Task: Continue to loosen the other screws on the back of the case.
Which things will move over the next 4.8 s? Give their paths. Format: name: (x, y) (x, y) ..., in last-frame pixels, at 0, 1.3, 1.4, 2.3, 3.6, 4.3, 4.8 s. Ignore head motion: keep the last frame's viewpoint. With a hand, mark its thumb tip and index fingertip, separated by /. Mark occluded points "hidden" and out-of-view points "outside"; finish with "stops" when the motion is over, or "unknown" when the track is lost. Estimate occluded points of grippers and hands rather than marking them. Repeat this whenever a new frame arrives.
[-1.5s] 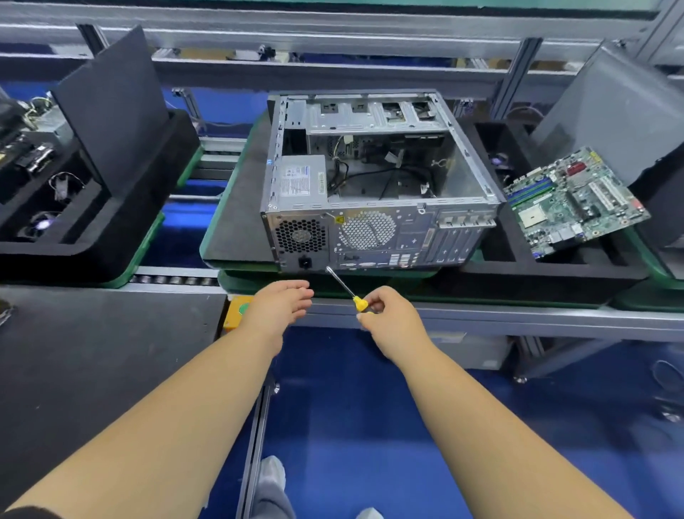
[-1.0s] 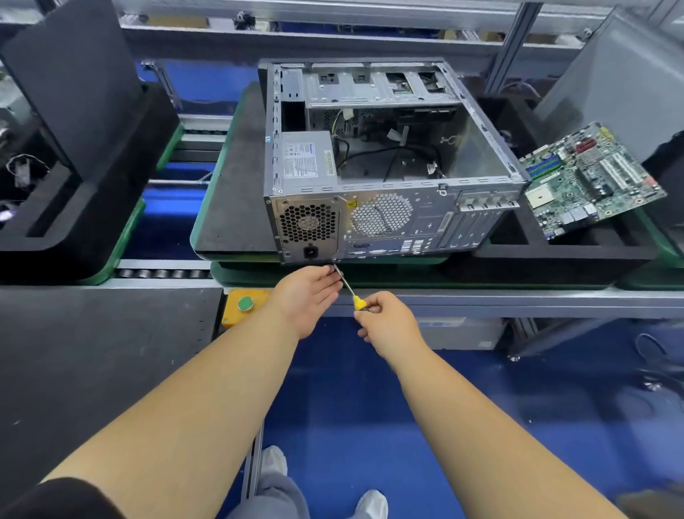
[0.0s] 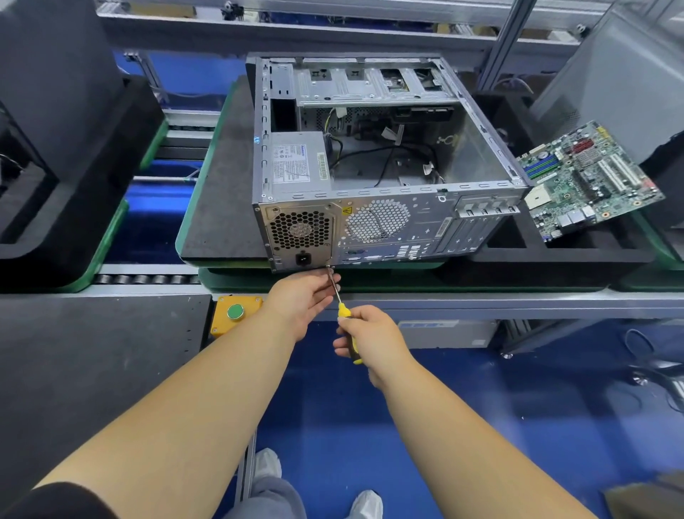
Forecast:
left hand: (322, 277)/(330, 271) (337, 279)/(337, 294) (338, 278)/(337, 295) (338, 278)/(339, 290) (341, 287)/(340, 298) (330, 286)/(343, 287) (336, 283)/(333, 290)
right hand: (341, 317)/(338, 318) (330, 318)/(325, 319) (331, 318)/(327, 318) (346, 304)/(316, 327) (337, 310)/(321, 319) (329, 308)/(320, 321) (337, 305)/(319, 318)

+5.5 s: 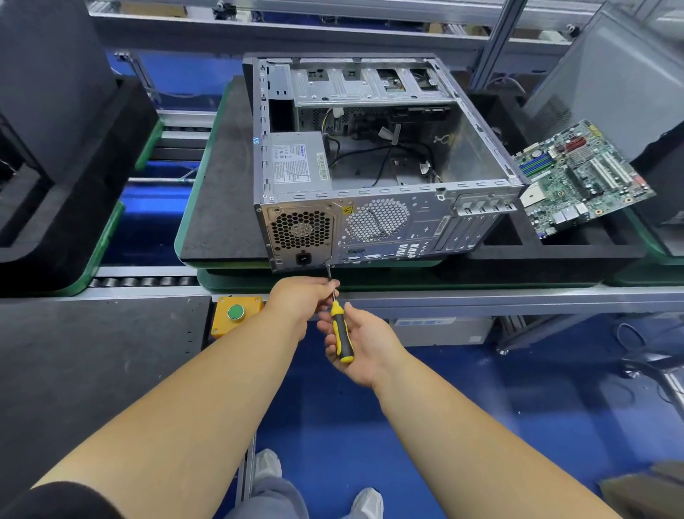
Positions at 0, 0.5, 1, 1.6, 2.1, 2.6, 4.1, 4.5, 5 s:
left hand: (333, 284)/(340, 290) (333, 281)/(337, 291) (339, 279)/(335, 292) (325, 282)/(336, 276) (312, 278)/(331, 268) (311, 277)/(331, 268) (312, 269)/(333, 267) (312, 269)/(333, 268) (313, 269)/(330, 263)
right hand: (343, 306)/(316, 320) (326, 308)/(318, 321) (345, 307)/(317, 318) (332, 307)/(320, 319) (333, 308)/(317, 322) (338, 308)/(315, 325) (336, 307)/(323, 324) (343, 310)/(318, 327) (335, 311)/(324, 324)

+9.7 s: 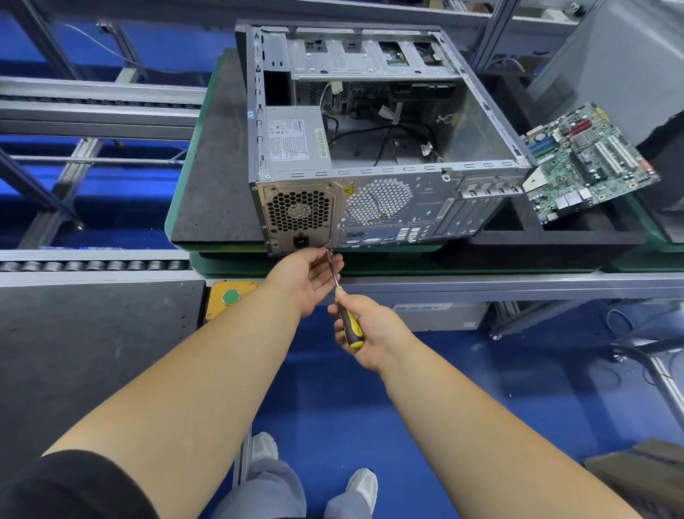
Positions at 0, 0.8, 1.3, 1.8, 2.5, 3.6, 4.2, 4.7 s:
yellow and black screwdriver: (341, 296) (342, 296) (336, 297) (338, 299) (346, 304) outside (642, 61) (588, 123)
small screw: (327, 250) (327, 251) (327, 251) (328, 252) (326, 254) (584, 177) hidden hidden
left hand: (325, 254)/(333, 256) (324, 255)/(333, 257) (318, 252)/(332, 254) (324, 254)/(333, 256) (327, 256)/(332, 258) (571, 173)/(574, 177) (558, 99)/(560, 90) (503, 106)/(510, 108)
right hand: (332, 290)/(329, 301) (332, 293)/(332, 302) (337, 295)/(322, 304) (327, 296)/(325, 304) (340, 302)/(333, 309) (592, 173)/(590, 196) (560, 89)/(569, 97) (538, 144)/(537, 138)

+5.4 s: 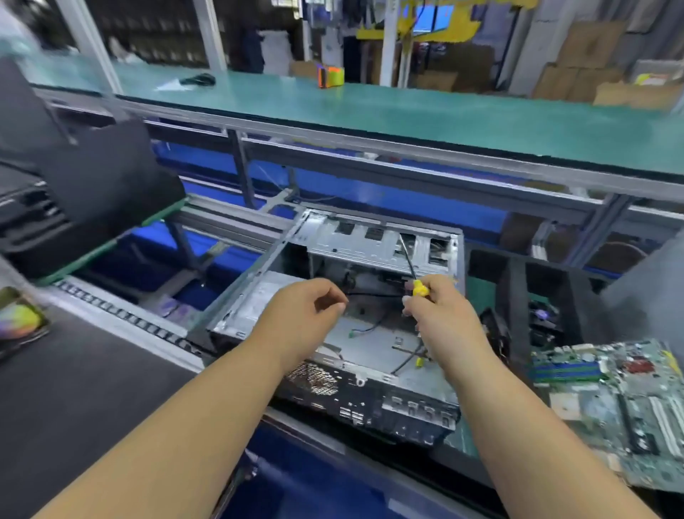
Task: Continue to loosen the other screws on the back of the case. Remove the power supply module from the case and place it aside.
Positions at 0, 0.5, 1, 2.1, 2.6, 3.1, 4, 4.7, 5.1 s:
yellow and black screwdriver: (419, 288) (337, 318) (333, 306) (490, 345) (438, 390) (435, 387) (435, 387) (435, 387) hidden
open computer case: (353, 316) (353, 316) (353, 316) (353, 316) (353, 316) (350, 300) (341, 278) (337, 253) (320, 249)
grey power supply unit: (262, 310) (262, 310) (262, 310) (262, 310) (262, 310) (262, 310) (272, 257) (271, 230) (251, 228)
left hand: (341, 305)/(346, 307) (280, 305)/(280, 279) (279, 290)/(279, 265) (371, 303)/(377, 278) (364, 310)/(366, 289) (350, 308)/(352, 286) (283, 260)/(278, 243) (284, 232)/(280, 218) (241, 227)/(247, 208)
right hand: (406, 295)/(406, 290) (329, 322)/(335, 318) (330, 313)/(326, 316) (485, 346)/(487, 355) (440, 384)/(444, 389) (449, 319)/(451, 331) (412, 309)/(419, 274) (395, 276)/(408, 252) (337, 230)/(365, 216)

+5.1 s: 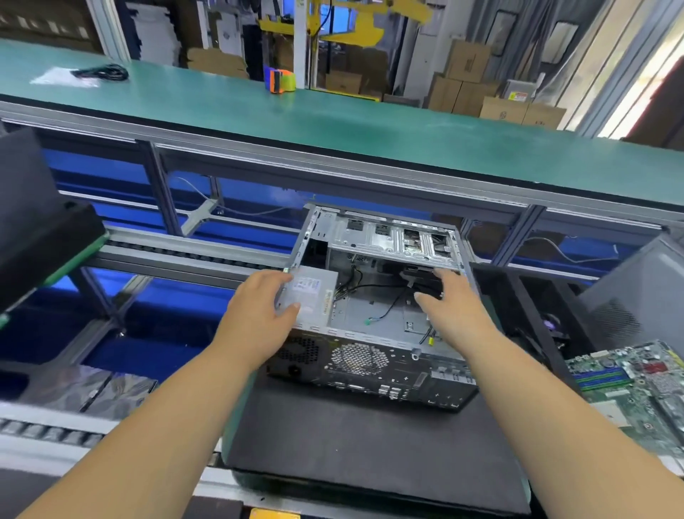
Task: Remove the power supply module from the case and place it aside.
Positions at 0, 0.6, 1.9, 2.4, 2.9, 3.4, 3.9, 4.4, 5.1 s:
open computer case: (374, 306) (389, 300) stops
grey power supply unit: (307, 301) (307, 300) (308, 293) (314, 292) (321, 287) (317, 288) (310, 288) (309, 291) (314, 294)
left hand: (294, 303)/(290, 273) (292, 350)/(295, 290) (301, 344)/(300, 285) (290, 292)/(296, 279) (312, 298)/(299, 266) (316, 301)/(296, 260) (322, 299)/(297, 260) (306, 290)/(295, 260) (306, 296)/(297, 262)
right hand: (416, 291)/(434, 268) (305, 308)/(326, 266) (306, 302)/(329, 262) (306, 307)/(331, 265) (317, 306)/(336, 266) (313, 306)/(333, 267) (312, 264)/(332, 253) (306, 271)/(314, 259) (309, 289)/(321, 279)

